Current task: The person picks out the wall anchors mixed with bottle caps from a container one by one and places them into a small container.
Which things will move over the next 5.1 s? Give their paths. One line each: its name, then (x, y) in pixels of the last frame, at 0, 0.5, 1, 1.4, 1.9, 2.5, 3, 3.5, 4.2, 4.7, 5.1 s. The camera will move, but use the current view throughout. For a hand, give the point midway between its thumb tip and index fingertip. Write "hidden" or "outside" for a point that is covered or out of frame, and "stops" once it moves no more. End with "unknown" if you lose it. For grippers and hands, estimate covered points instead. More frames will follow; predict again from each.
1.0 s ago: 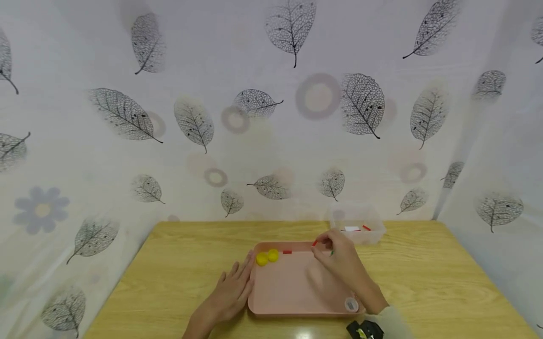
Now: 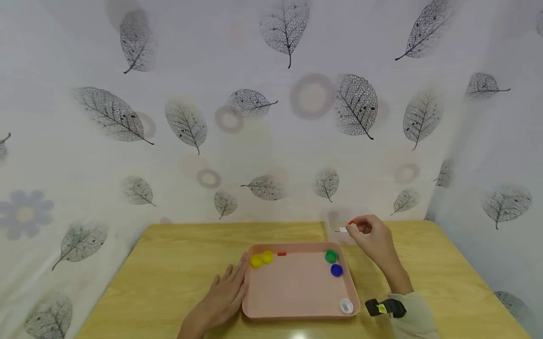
right hand: (350, 226) (361, 227) (361, 227) (360, 228) (360, 228) (356, 225) (327, 237) (299, 254) (280, 262) stops

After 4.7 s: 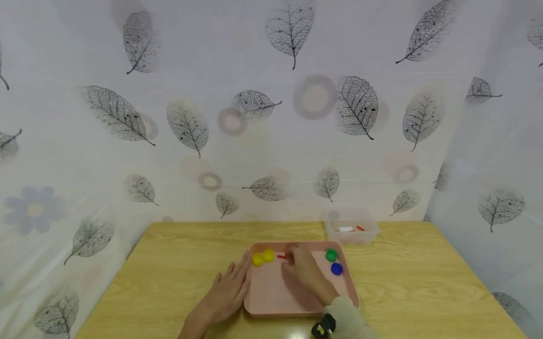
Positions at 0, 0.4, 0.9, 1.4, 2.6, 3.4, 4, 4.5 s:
red wall anchor: (282, 257) (279, 258) (277, 262) (276, 260) (302, 241) (331, 220) (350, 216) (356, 216)
right hand: (284, 263) (280, 263) (280, 264) (279, 264) (305, 246) (335, 225) (354, 221) (359, 220)

